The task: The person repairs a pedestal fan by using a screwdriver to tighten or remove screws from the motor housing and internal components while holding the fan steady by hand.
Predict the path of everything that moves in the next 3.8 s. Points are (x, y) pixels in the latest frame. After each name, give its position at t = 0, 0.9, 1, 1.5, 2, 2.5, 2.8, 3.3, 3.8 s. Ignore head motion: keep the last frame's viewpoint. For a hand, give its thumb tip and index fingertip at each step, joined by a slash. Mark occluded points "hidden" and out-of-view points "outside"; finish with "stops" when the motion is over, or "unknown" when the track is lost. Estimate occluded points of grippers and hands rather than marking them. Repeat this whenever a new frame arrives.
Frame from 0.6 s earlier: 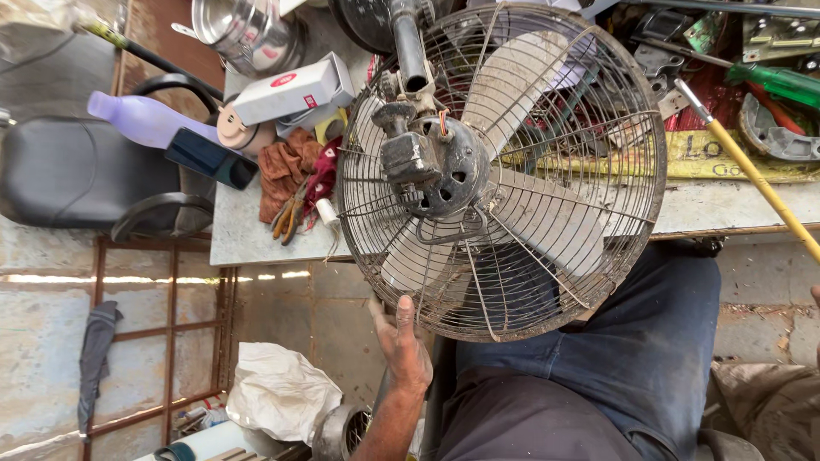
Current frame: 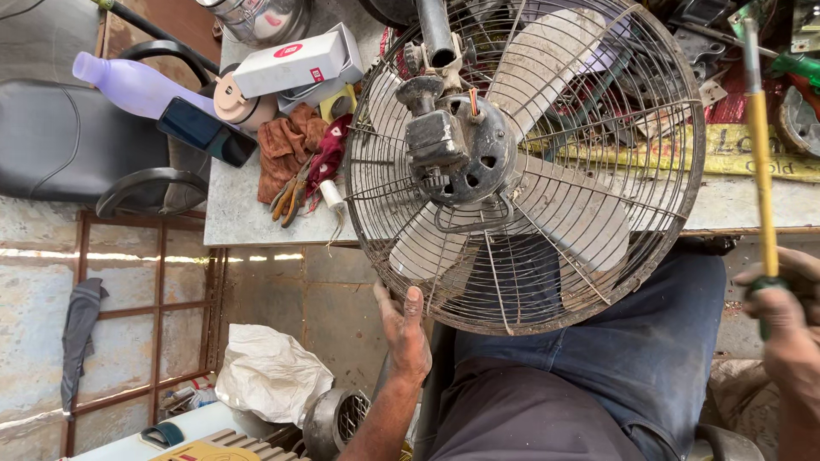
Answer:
long yellow screwdriver with green handle: (762, 186) (753, 251) (750, 273) (747, 240) (759, 180) (776, 176) (728, 177) (694, 194) (690, 194)
left hand: (414, 291)/(388, 266) (419, 266)/(485, 234) (420, 266)/(490, 231) (426, 260)/(492, 231) (378, 289)/(391, 265) (372, 284)/(355, 263) (463, 206)/(377, 139) (522, 163)/(403, 101) (482, 154)/(434, 139)
right hand: (761, 284)/(759, 268) (699, 276)/(715, 268) (703, 277)/(718, 267) (690, 276)/(708, 271) (693, 279)/(723, 265) (726, 285)/(734, 264) (692, 284)/(691, 256) (674, 290)/(668, 270) (679, 287)/(668, 264)

